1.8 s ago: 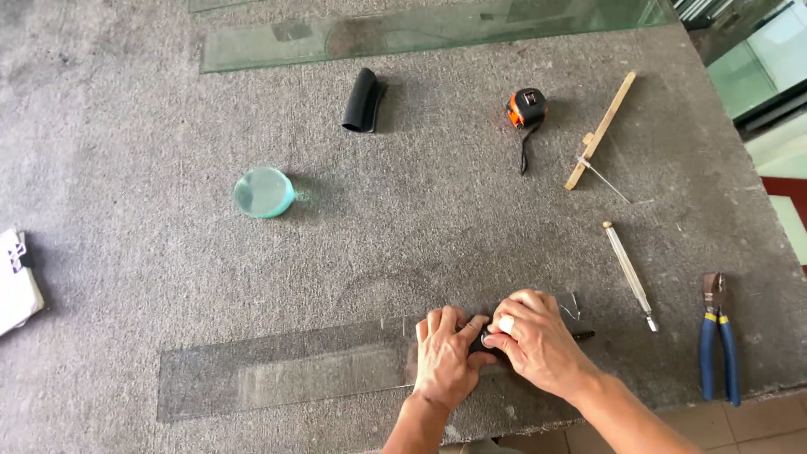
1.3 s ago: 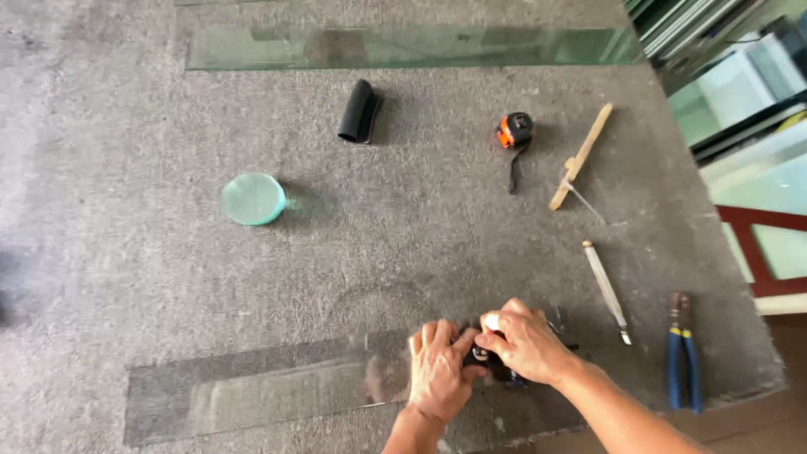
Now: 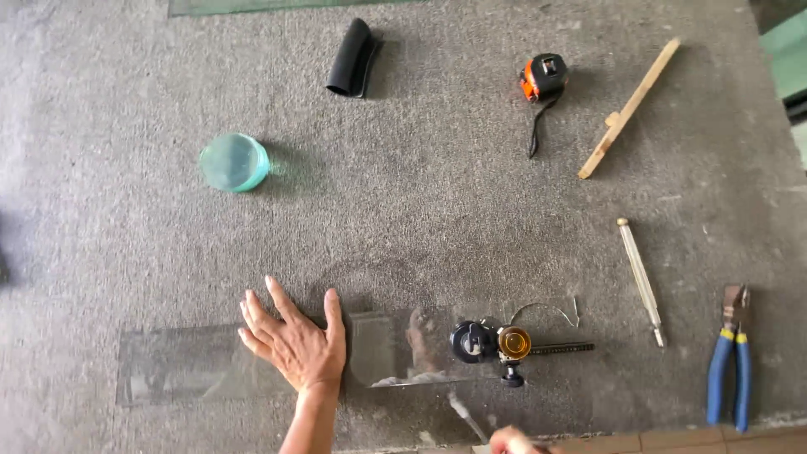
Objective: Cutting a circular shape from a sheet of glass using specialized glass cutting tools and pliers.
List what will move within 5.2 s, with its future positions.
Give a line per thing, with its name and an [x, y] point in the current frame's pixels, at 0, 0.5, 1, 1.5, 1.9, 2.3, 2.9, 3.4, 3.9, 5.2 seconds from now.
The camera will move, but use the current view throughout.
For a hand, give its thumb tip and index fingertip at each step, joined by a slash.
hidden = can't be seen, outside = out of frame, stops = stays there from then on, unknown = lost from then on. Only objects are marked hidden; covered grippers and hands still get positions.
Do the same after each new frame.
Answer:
black circle glass cutter with amber oil cup: [499, 344] [499, 344] [499, 344] [499, 344] [499, 344] [499, 344] [499, 344] [499, 344] [525, 335] [500, 325]
thin white oil swab: [472, 421] [508, 378] [463, 403] [463, 314] [511, 289] [634, 165] [624, 147] [620, 155] stops
left hand: [333, 292]/[265, 278] [335, 286]/[267, 268] [335, 287]/[266, 269] [337, 287]/[268, 272] [324, 288]/[260, 276] [342, 291]/[287, 272] [360, 284]/[301, 267] [362, 283]/[301, 263] [367, 281]/[302, 260] [311, 283]/[246, 268]
right hand: [514, 433]/[507, 433] [516, 413]/[517, 405] [496, 427]/[497, 417] [495, 291]/[491, 287] [553, 285]/[548, 288] [655, 198]/[654, 196] [639, 169]/[643, 167] [597, 319]/[599, 308] [592, 328]/[597, 324] [465, 370]/[443, 355]

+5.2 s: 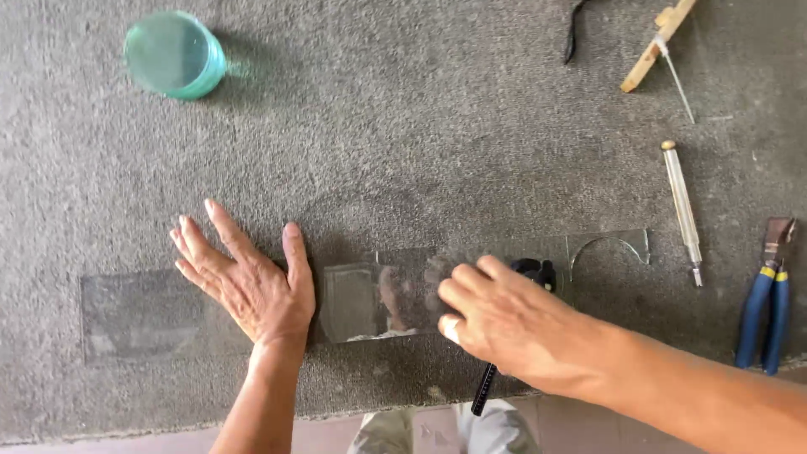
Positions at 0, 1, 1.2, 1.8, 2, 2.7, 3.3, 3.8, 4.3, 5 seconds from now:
black circle glass cutter with amber oil cup: [525, 288] [557, 271] [559, 279] [569, 303] [547, 307] [559, 301] [437, 157] [457, 168] stops
pen glass cutter with brass end: [683, 212] [683, 212] [683, 212] [683, 212] [683, 212] [691, 212] [581, 321] [551, 320] [630, 342] [572, 382]
left hand: [292, 228]/[205, 205] [302, 224]/[207, 198] [303, 223]/[208, 197] [370, 261]/[307, 215] [530, 325]/[516, 260] [536, 316]/[534, 284] [434, 178]/[400, 150] [399, 237]/[343, 176] [396, 228]/[346, 176] [398, 228]/[344, 175]
right hand: [485, 339]/[462, 321] [576, 234]/[640, 200] [598, 268]/[666, 250] [621, 290]/[675, 262] [537, 300]/[548, 268] [671, 236]/[684, 237] [590, 340]/[602, 330] [558, 350]/[576, 334] [597, 361]/[599, 358] [533, 349]/[537, 348]

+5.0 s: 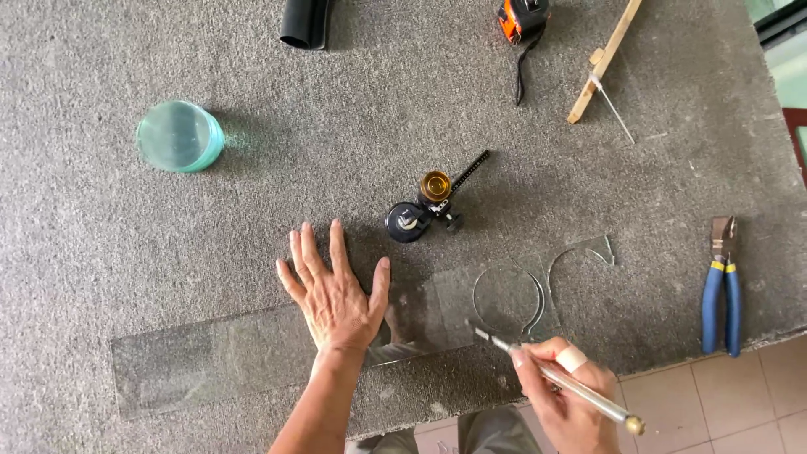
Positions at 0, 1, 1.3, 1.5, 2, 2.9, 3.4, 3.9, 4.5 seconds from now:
pen glass cutter with brass end: [561, 380] [520, 385] [525, 395] [524, 334] [504, 330] [586, 269] hidden hidden [542, 274]
long clear glass strip: [359, 328] [359, 328] [359, 328] [359, 328] [359, 328] [359, 328] [359, 328] [359, 328] [313, 322]
clear round glass disc: [507, 300] [507, 300] [507, 300] [507, 300] [507, 300] [507, 300] [507, 300] [507, 300] [490, 290]
curved glass offcut: [565, 256] [565, 256] [565, 256] [565, 256] [565, 256] [558, 282] hidden hidden hidden
left hand: [385, 263]/[331, 223] [384, 266]/[329, 225] [382, 264]/[327, 223] [382, 265]/[326, 223] [380, 264]/[323, 222] [382, 260]/[325, 213] [386, 264]/[341, 220] [402, 302]/[370, 288] [395, 331]/[410, 335]
right hand: [523, 355]/[527, 353] [495, 348]/[511, 360] [502, 364]/[516, 373] [494, 305]/[507, 318] [478, 291]/[491, 311] [580, 272]/[584, 262] outside unknown

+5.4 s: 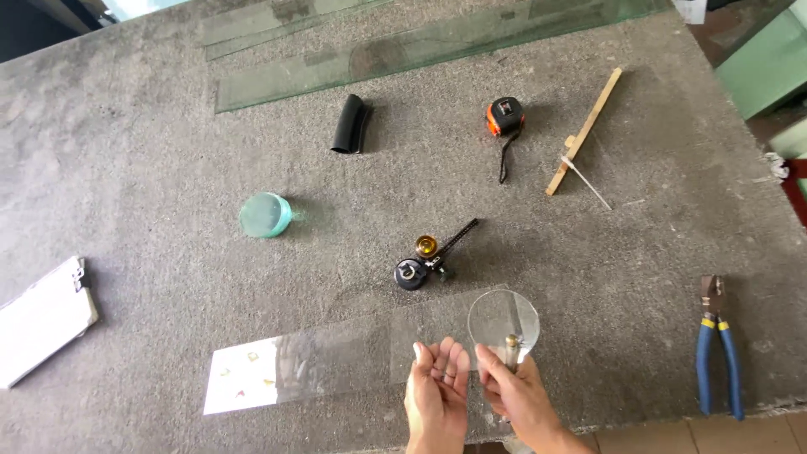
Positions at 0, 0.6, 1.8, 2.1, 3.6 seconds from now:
pen glass cutter with brass end: [511, 367] [558, 384] [609, 273] stops
blue-handled pliers: [716, 332] [716, 332] [716, 332] [774, 365] outside
long clear glass strip: [368, 353] [343, 355] [354, 343] stops
clear round glass disc: [503, 324] [541, 334] [521, 368] [548, 383] [598, 412]
left hand: [415, 346]/[436, 348] [425, 344]/[447, 348] [502, 368]/[501, 364] [531, 379]/[520, 371] [570, 400]/[530, 354]
right hand: [482, 349]/[489, 377] [527, 362]/[542, 391] [676, 364]/[747, 356] [754, 421]/[766, 422] outside

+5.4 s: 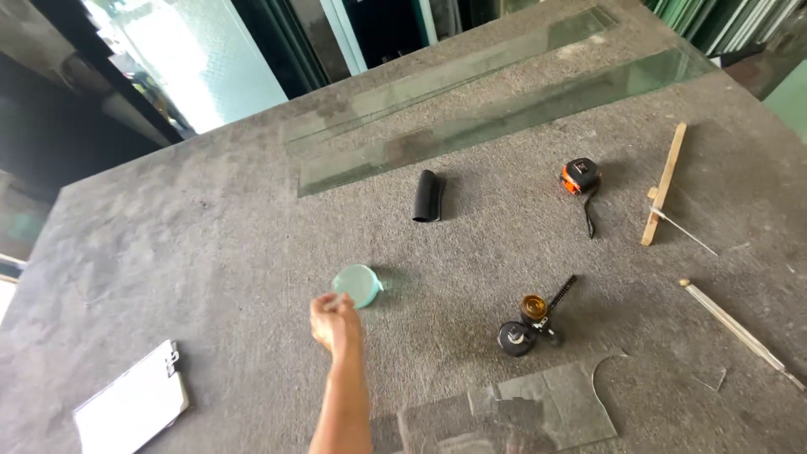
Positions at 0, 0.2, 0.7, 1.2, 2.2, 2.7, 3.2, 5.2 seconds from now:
long clear glass strip: [448, 426] [448, 426] [448, 426] [448, 426] [448, 426] [448, 417] [481, 453] hidden
small glass shard: [715, 382] [715, 382] [715, 382] [693, 372] hidden hidden hidden hidden
left hand: [347, 298]/[336, 298] [336, 289]/[325, 287] [656, 379]/[644, 350] [675, 376]/[677, 364] unknown

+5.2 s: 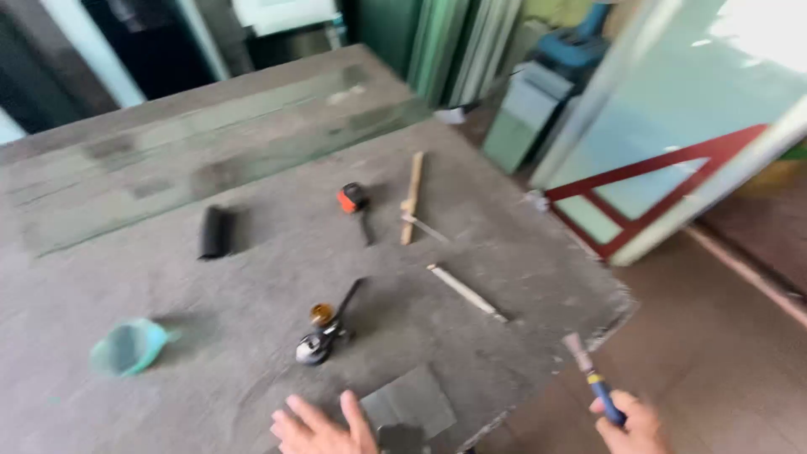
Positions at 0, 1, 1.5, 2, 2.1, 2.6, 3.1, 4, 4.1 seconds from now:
black circle glass cutter with amber oil cup: [328, 330] [334, 345] [398, 402] [424, 423] [424, 425] [427, 417] [426, 392] [434, 411] [434, 409]
blue-handled pliers: [596, 382] [542, 278] stops
right hand: [603, 418]/[602, 406] [366, 324]/[362, 316] [442, 396]/[444, 384] [475, 434]/[476, 422] [474, 435]/[475, 424] [474, 420]/[480, 410] [474, 393]/[473, 384] [512, 375]/[509, 372] [511, 371]/[507, 370]

